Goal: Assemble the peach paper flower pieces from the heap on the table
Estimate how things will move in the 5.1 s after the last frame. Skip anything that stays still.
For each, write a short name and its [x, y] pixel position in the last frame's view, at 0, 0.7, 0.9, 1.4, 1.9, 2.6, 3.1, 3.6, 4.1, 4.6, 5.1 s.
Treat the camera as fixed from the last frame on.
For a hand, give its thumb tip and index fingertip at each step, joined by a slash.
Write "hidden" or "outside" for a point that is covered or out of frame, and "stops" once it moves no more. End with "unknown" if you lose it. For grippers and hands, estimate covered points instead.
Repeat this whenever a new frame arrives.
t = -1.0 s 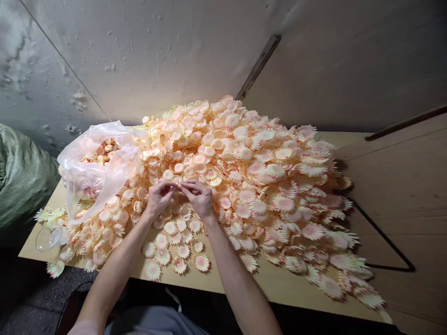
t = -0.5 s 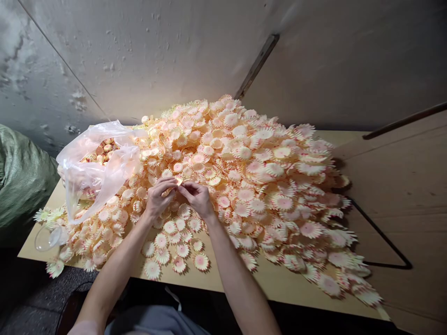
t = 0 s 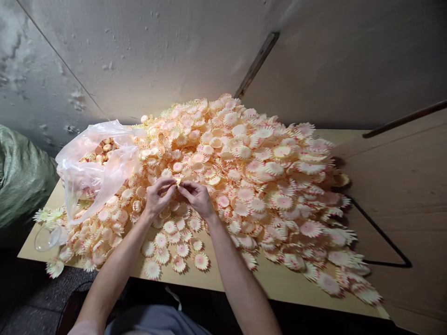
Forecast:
left hand: [176, 188]/[177, 183] [175, 186]/[176, 188] [175, 186]/[176, 188] [177, 190]/[178, 190] [161, 179]/[162, 179] [165, 182]/[167, 180] [179, 191]/[177, 187] [178, 191]/[177, 188] [179, 192]/[177, 184] [179, 193]/[180, 184] [177, 187]/[177, 182]

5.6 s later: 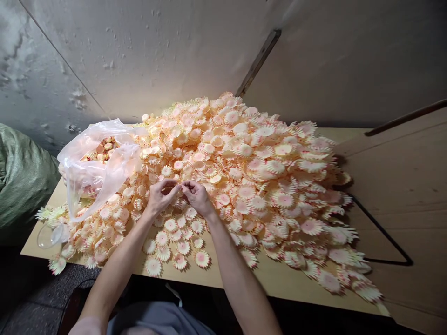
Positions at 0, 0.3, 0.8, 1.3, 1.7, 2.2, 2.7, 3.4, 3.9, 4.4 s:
left hand: [179, 188]/[178, 186] [175, 186]/[176, 187] [176, 184]/[175, 185] [172, 182]/[173, 183] [175, 184]/[175, 186] [175, 185]/[176, 186] [167, 181]/[169, 182] [166, 178]/[167, 188] [168, 178]/[167, 182] [179, 186]/[177, 181]

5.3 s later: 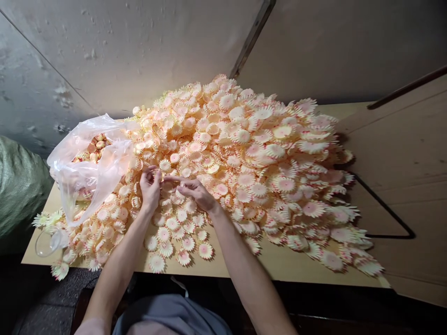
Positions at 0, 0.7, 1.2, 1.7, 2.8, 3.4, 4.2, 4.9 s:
small peach paper flower stack: [161, 179] [175, 178] [176, 176] [176, 178] [177, 178] [177, 178] [171, 181] [174, 180]
left hand: [161, 172]/[158, 170] [171, 177]/[170, 170] [173, 177]/[175, 173] [173, 176]/[175, 173] [174, 178]/[176, 174] [174, 178]/[176, 174] [162, 172]/[163, 179] [171, 177]/[172, 178]
right hand: [180, 185]/[187, 197] [178, 180]/[176, 179] [179, 182]/[175, 180] [179, 183]/[176, 180] [181, 181]/[177, 182] [180, 182]/[178, 181] [178, 186]/[178, 188] [177, 187]/[174, 184]

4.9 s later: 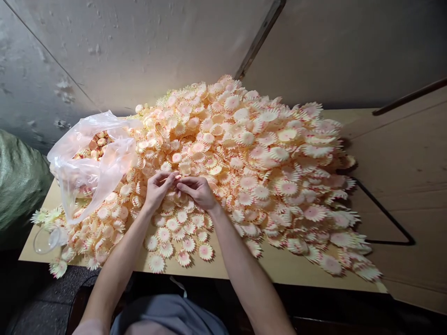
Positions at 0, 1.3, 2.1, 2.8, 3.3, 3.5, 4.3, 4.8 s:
left hand: [173, 177]/[174, 177] [178, 180]/[178, 179] [175, 177]/[174, 182] [175, 177]/[173, 180] [167, 173]/[166, 179] [174, 176]/[172, 177] [162, 172]/[165, 179] [163, 172]/[165, 181]
right hand: [179, 186]/[176, 184] [181, 184]/[180, 185] [181, 187]/[182, 189] [177, 185]/[176, 185] [177, 187]/[178, 190] [178, 185]/[178, 186] [177, 188]/[175, 189] [180, 190]/[179, 193]

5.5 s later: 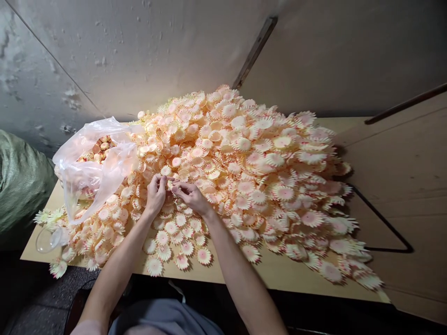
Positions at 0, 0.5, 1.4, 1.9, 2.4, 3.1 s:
small peach paper flower stack: [170, 185] [169, 179] [172, 179] [174, 180] [171, 178] [164, 174]
right hand: [174, 189]/[173, 194] [179, 182]/[180, 187] [180, 221]/[175, 225] [131, 306]/[136, 301] [178, 250]/[172, 227] [160, 235]/[172, 204]

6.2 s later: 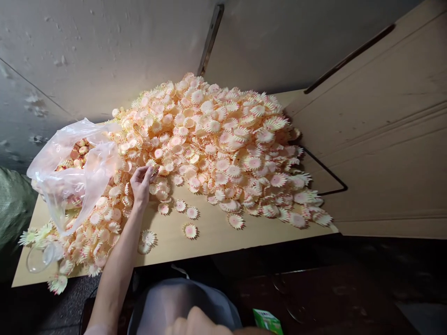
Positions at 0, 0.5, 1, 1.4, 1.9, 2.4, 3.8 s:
small peach paper flower stack: [153, 169] [154, 170] [155, 169] [160, 169] stops
left hand: [151, 170]/[151, 170] [151, 170]/[151, 170] [152, 170]/[152, 170] [157, 172]/[160, 171] stops

